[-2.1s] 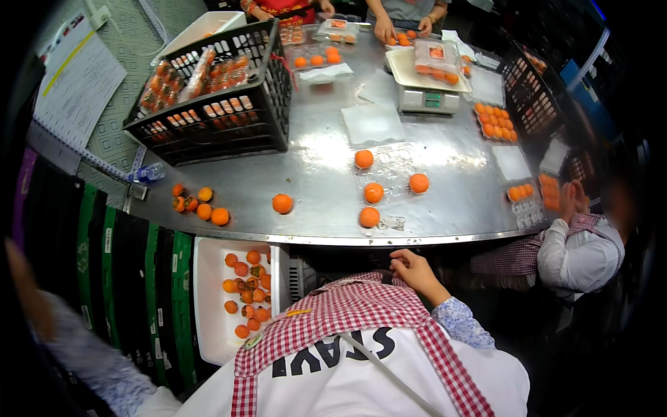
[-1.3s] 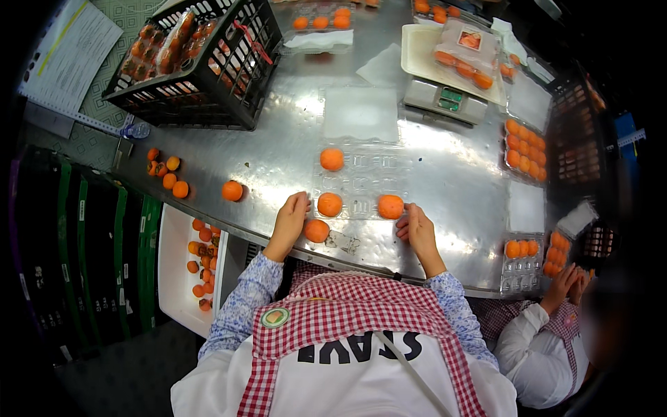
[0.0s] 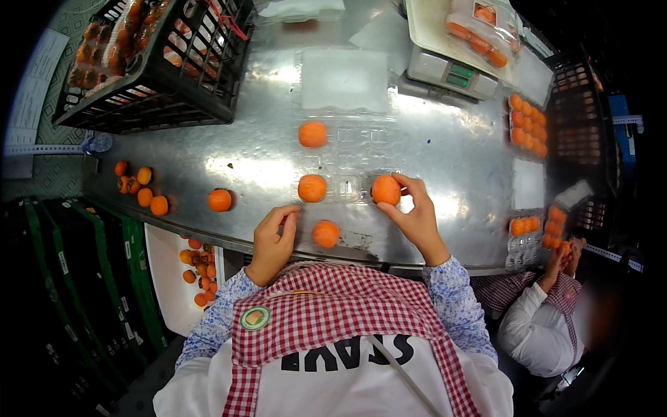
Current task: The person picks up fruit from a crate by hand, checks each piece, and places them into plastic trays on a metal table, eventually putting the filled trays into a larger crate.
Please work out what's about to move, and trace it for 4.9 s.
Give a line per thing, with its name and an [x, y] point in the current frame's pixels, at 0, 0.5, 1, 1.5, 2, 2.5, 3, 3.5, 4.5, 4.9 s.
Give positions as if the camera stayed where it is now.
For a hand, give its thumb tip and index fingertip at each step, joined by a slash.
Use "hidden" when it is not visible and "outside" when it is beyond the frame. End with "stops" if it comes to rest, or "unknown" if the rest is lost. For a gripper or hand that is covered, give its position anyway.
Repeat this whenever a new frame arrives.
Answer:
orange persimmon: [386, 190] [382, 217] [376, 236] [383, 234] [385, 231] [376, 234] [375, 232] [369, 234] [342, 219] [355, 241]
left hand: [294, 216]/[298, 208] [357, 218]/[361, 201] [378, 257]/[384, 210] [374, 253]/[388, 214] [379, 246]/[386, 203] [362, 212]/[369, 205] [358, 214]/[378, 204] [353, 219]/[374, 211] [328, 185]/[359, 199] [338, 202]/[374, 212]
right hand: [381, 207]/[393, 173] [382, 240]/[386, 193] [384, 256]/[394, 205] [378, 255]/[386, 206] [377, 249]/[389, 210] [369, 255]/[379, 214] [366, 245]/[376, 213] [397, 201]/[391, 213] [368, 244]/[387, 202] [355, 260]/[358, 217]

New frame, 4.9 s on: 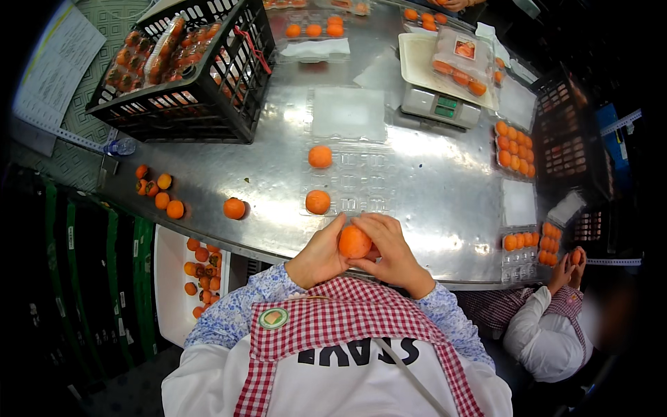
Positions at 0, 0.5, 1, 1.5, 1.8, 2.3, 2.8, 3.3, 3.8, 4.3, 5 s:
orange persimmon: [354, 242] [382, 207] [378, 204] stops
orange persimmon: hidden [327, 243] [330, 245] [340, 237] [345, 238] [350, 236] [357, 236] [358, 234] [363, 233] [362, 229] [357, 227]
left hand: [340, 212]/[371, 223] [299, 223]/[314, 227] [322, 265]/[336, 237] [330, 231]/[348, 235] [336, 236]/[355, 229] [349, 256]/[357, 218] [337, 244]/[338, 208] [347, 237]/[355, 210] [352, 239]/[360, 214] [349, 223]/[358, 221] [342, 210]/[365, 224]
right hand: [354, 263]/[357, 221] [380, 223]/[385, 192] [378, 222]/[381, 189] [370, 235]/[367, 225] [363, 250]/[362, 222] [347, 262]/[356, 216] [350, 257]/[361, 215] [350, 255]/[365, 212] [353, 249]/[366, 212] [356, 240]/[363, 214] [353, 250]/[363, 206]

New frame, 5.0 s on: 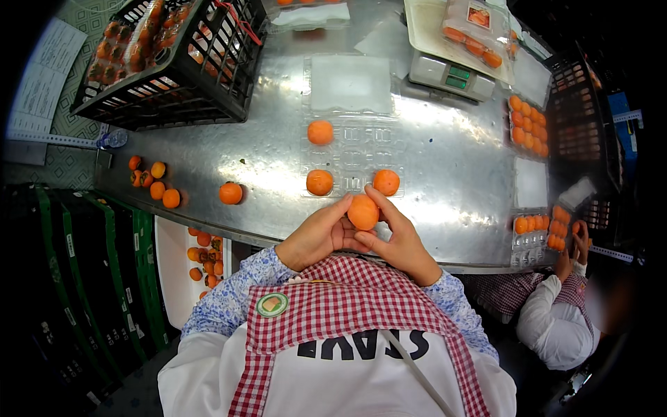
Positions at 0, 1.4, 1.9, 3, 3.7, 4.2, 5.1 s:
orange persimmon: [363, 213] [435, 123] [440, 121] stops
orange persimmon: [320, 132] [320, 132] [320, 132] [334, 166] [336, 197] [330, 197] [327, 203]
left hand: [346, 194]/[371, 207] [307, 183]/[323, 183] [270, 169]/[280, 165] [325, 177]/[322, 134] [334, 224]/[328, 171] [318, 217]/[327, 174] [316, 208]/[317, 184]
right hand: [358, 237]/[369, 189] [429, 133]/[441, 107] [361, 138]/[358, 108] [338, 190]/[333, 143] [341, 207]/[342, 176] [352, 198]/[347, 186] [325, 229]/[321, 183]

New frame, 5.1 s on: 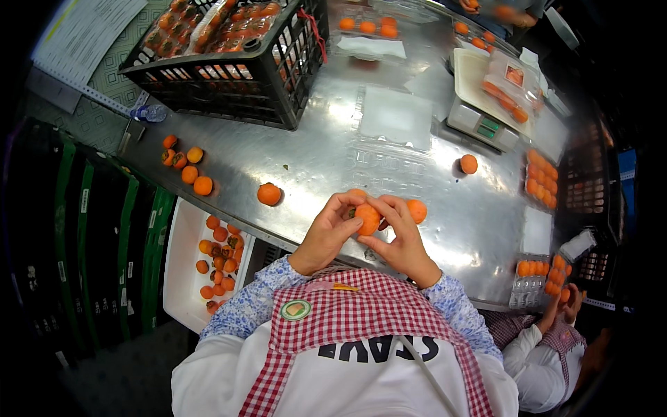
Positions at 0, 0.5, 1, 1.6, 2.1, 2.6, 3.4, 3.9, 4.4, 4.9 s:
orange persimmon: [366, 219] [344, 217] [343, 216] [343, 211] [339, 208] [334, 222] [207, 290] hidden hidden hidden
orange persimmon: [357, 195] [357, 195] [357, 195] [357, 195] [357, 195] [357, 195] [359, 200] [358, 199] [359, 223] [362, 223]
left hand: [357, 221]/[361, 200] [325, 211]/[338, 198] [324, 210]/[339, 199] [327, 210]/[336, 195] [322, 203]/[337, 194] [313, 223]/[331, 200] [214, 267]/[206, 270] [228, 274]/[217, 270] [314, 235]/[306, 205] [348, 211]/[369, 206]
right hand: [361, 242]/[368, 199] [349, 241]/[341, 202] [347, 233]/[341, 200] [348, 228]/[345, 196] [362, 213]/[359, 197] [365, 216]/[359, 206] [364, 215]/[358, 182] [358, 216]/[364, 184] [357, 245]/[363, 203] [379, 226]/[380, 209]

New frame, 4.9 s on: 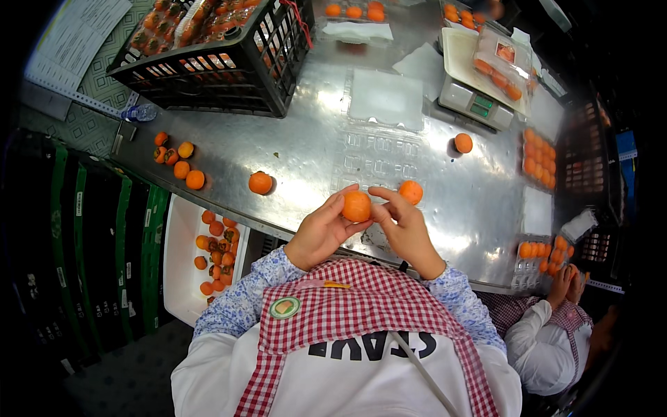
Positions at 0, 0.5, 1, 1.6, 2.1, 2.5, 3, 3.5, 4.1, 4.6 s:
orange persimmon: [355, 206] [355, 208] [367, 210] [373, 222] [370, 220] [369, 225] [365, 214] [380, 208] [448, 154] [414, 178]
left hand: [340, 195]/[362, 189] [334, 187]/[372, 202] [347, 189]/[386, 214] [376, 236]/[381, 200] [382, 234]/[382, 202] [360, 207]/[377, 197] [348, 191]/[373, 185] [365, 189]/[381, 184] [374, 200]/[386, 196] [392, 169]/[405, 162]
right hand: [373, 209]/[374, 191] [387, 206]/[381, 187] [375, 227]/[367, 191] [377, 252]/[366, 201] [372, 250]/[366, 200] [368, 249]/[364, 199] [365, 243]/[377, 183] [376, 228]/[386, 191] [441, 163]/[456, 141] [412, 195]/[422, 151]

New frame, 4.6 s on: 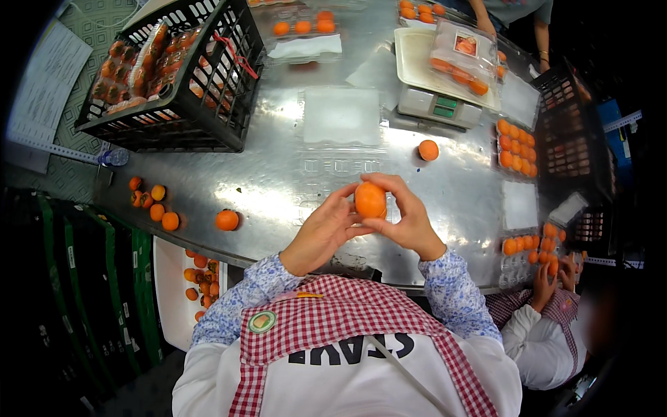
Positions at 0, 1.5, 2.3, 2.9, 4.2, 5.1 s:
orange persimmon: [370, 201] [355, 217] [375, 163] [369, 165] stops
orange persimmon: [227, 220] [227, 220] [227, 220] [233, 219] [327, 237] [344, 234]
left hand: [341, 199]/[359, 187] [343, 216]/[350, 198] [291, 217]/[299, 208] [239, 234]/[233, 206] [314, 237]/[315, 205] [333, 228]/[346, 201]
right hand: [367, 221]/[373, 175] [353, 237]/[357, 194] [378, 177]/[376, 150] [378, 177]/[370, 148] [320, 255]/[329, 213] [340, 255]/[347, 213]

